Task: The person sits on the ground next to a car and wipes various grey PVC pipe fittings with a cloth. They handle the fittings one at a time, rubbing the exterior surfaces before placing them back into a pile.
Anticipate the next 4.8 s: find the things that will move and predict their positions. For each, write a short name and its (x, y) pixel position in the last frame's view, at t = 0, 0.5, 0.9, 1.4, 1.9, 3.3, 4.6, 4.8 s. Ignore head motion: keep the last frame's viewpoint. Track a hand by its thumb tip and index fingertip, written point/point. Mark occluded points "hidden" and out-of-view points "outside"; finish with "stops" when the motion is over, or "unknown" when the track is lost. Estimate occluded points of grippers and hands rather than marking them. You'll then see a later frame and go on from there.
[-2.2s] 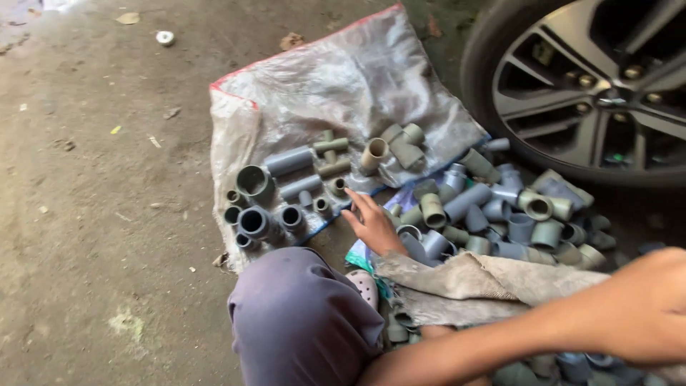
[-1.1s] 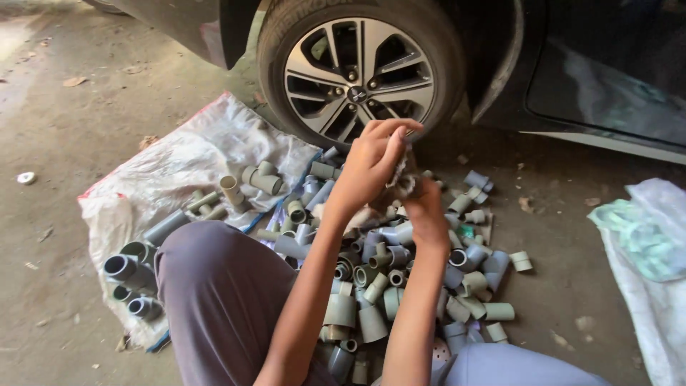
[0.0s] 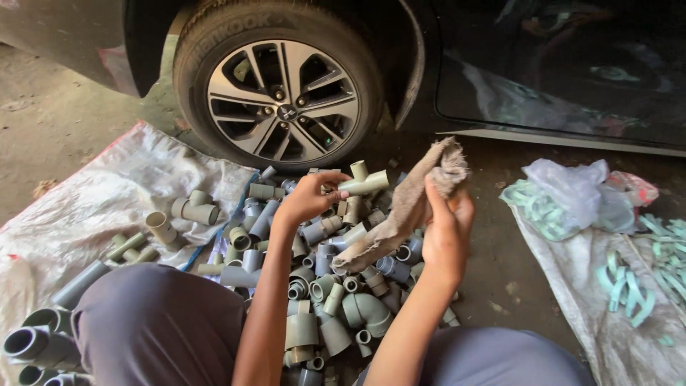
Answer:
beige cloth rag: (405, 206) (365, 262) (355, 227) (370, 262) (383, 226) (378, 265) (399, 221) (374, 224)
grey-green PVC tee fitting: (364, 182) (363, 195) (376, 178) (391, 188) (390, 187) (387, 181) (382, 163) (378, 139)
left hand: (352, 198)/(351, 181) (349, 208)/(356, 184) (366, 185)/(366, 160) (377, 195)/(369, 135) (384, 200)/(390, 170) (427, 215)/(424, 213) (367, 158)/(359, 152) (361, 160)/(350, 136)
right hand: (425, 175)/(439, 165) (423, 185)/(441, 169) (408, 189)/(406, 164) (444, 180)/(415, 173) (442, 178)/(420, 170) (436, 181)/(423, 171) (484, 196)/(495, 184) (440, 182)/(447, 166)

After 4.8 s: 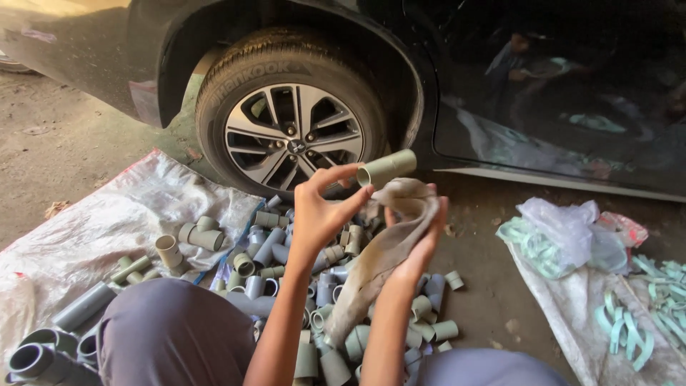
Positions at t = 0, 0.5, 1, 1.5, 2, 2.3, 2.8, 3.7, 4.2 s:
beige cloth rag: (381, 247) (368, 266) (371, 270) (362, 277) (390, 260) (387, 270) (389, 279) (417, 261) (402, 268)
grey-green PVC tee fitting: (387, 169) (409, 192) (410, 212) (398, 208) (403, 210) (408, 208) (432, 215) (413, 217) (403, 217)
left hand: (373, 187)/(363, 167) (392, 197)/(386, 176) (385, 221)/(390, 194) (364, 184)/(382, 174) (399, 225)/(400, 190) (399, 232)/(410, 192) (425, 239)/(417, 172) (413, 258)/(401, 163) (407, 255)/(391, 164)
right hand: (441, 209)/(446, 196) (404, 195)/(395, 185) (405, 203)/(393, 202) (428, 204)/(412, 197) (443, 214)/(425, 204) (445, 207)/(427, 199) (457, 205)/(438, 204) (464, 215)/(477, 198) (429, 215)/(428, 207)

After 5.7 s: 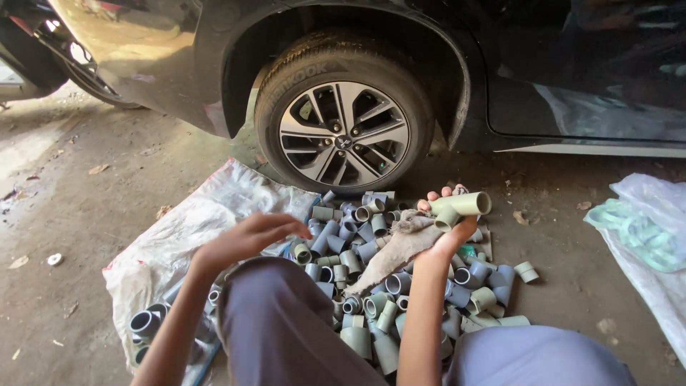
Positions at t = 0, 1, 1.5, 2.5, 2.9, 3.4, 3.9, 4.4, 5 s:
beige cloth rag: (399, 247) (420, 245) (411, 239) (370, 246) (378, 211) (384, 265) (420, 254) (421, 235) (385, 202)
grey-green PVC tee fitting: (460, 206) (458, 205) (438, 203) (361, 218) (350, 226) (364, 233) (371, 220) (389, 195) (363, 217)
left hand: (298, 229)/(316, 236) (323, 253)/(324, 261) (387, 214)/(392, 194) (353, 233)/(342, 203) (338, 237)/(338, 217) (380, 253)/(347, 213) (381, 239)/(336, 198) (386, 208)/(372, 184) (354, 204)/(354, 201)
right hand: (472, 202)/(460, 191) (470, 202)/(456, 195) (456, 203)/(441, 196) (382, 201)/(376, 199) (371, 198)/(368, 190) (393, 207)/(386, 198) (414, 229)/(415, 216) (416, 208)/(414, 204) (380, 191)/(379, 192)

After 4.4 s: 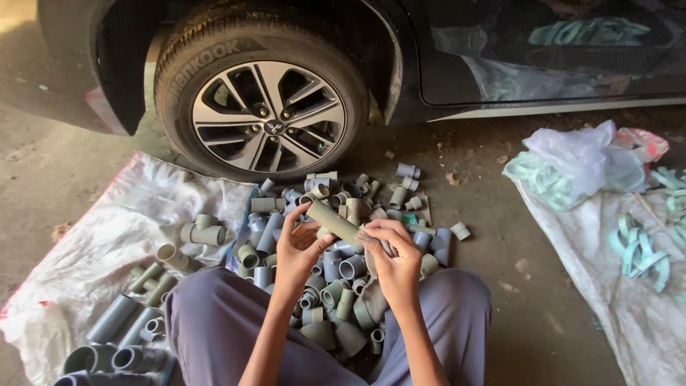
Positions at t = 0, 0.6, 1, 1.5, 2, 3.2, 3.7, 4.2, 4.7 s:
beige cloth rag: (373, 268) (329, 226) (290, 262) (304, 257) (323, 272) (293, 264) (283, 247) (232, 245) (177, 255)
grey-green PVC tee fitting: (333, 223) (319, 241) (303, 239) (314, 240) (320, 236) (285, 239) (280, 202) (268, 194) (203, 247)
left hand: (333, 236)/(313, 206) (295, 223)/(295, 218) (272, 221)/(273, 220) (287, 222)/(285, 220) (296, 219)/(293, 214) (257, 226)/(257, 220) (286, 259)/(283, 232) (235, 251)/(233, 239) (180, 257)/(183, 251)
right hand: (364, 237)/(362, 234) (323, 213)/(322, 215) (283, 256)/(281, 255) (307, 240)/(299, 238) (327, 227)/(319, 225) (275, 229)/(274, 215) (280, 209)/(289, 198) (259, 208)/(268, 206) (193, 263)/(192, 247)

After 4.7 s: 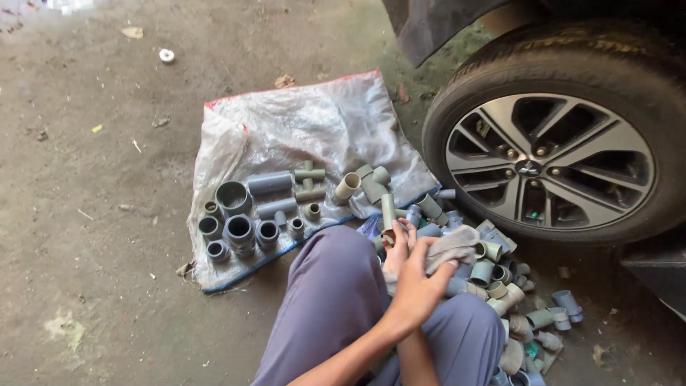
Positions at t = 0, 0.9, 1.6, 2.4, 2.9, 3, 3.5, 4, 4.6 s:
beige cloth rag: (445, 252) (391, 205) (626, 364) outside outside outside outside outside outside
grey-green PVC tee fitting: (388, 212) (309, 158) stops
wide grey PVC coupling: hidden hidden hidden hidden hidden hidden (581, 345) (570, 310) (582, 323)
left hand: (453, 261)/(449, 251) (404, 229)/(398, 216) (594, 369)/(605, 356) (514, 356)/(523, 332) (502, 356)/(518, 323) (500, 357)/(516, 324) (577, 361)/(552, 314) (557, 315)/(580, 317) (552, 316)/(597, 346)
right hand: (392, 231)/(402, 218) (329, 163)/(317, 141) (606, 377)/(574, 362) outside outside outside outside outside outside

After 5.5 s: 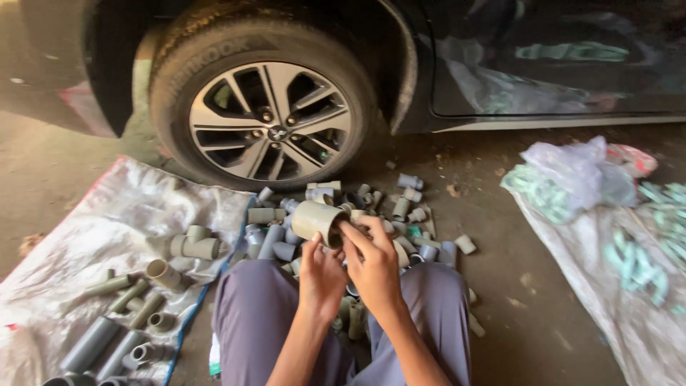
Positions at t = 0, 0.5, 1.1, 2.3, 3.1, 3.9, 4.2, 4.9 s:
beige cloth rag: (356, 236) (352, 216) (357, 254) (357, 239) (381, 242) (381, 239) (386, 228) (375, 219)
wide grey PVC coupling: (318, 223) (323, 211) (336, 210) (361, 217) (376, 213) (366, 226) (357, 224) (342, 223)
left hand: (318, 235)/(337, 224) (322, 221)/(345, 209) (344, 227)/(339, 209) (359, 242)/(336, 206) (365, 247)/(364, 220) (353, 265)/(362, 229) (351, 251)/(353, 232) (316, 228)/(336, 228)
right hand: (348, 235)/(341, 221) (351, 222)/(346, 212) (360, 217)/(361, 213) (356, 238)/(371, 194) (382, 238)/(383, 196) (403, 253)/(373, 205) (365, 242)/(380, 186) (343, 219)/(352, 205)

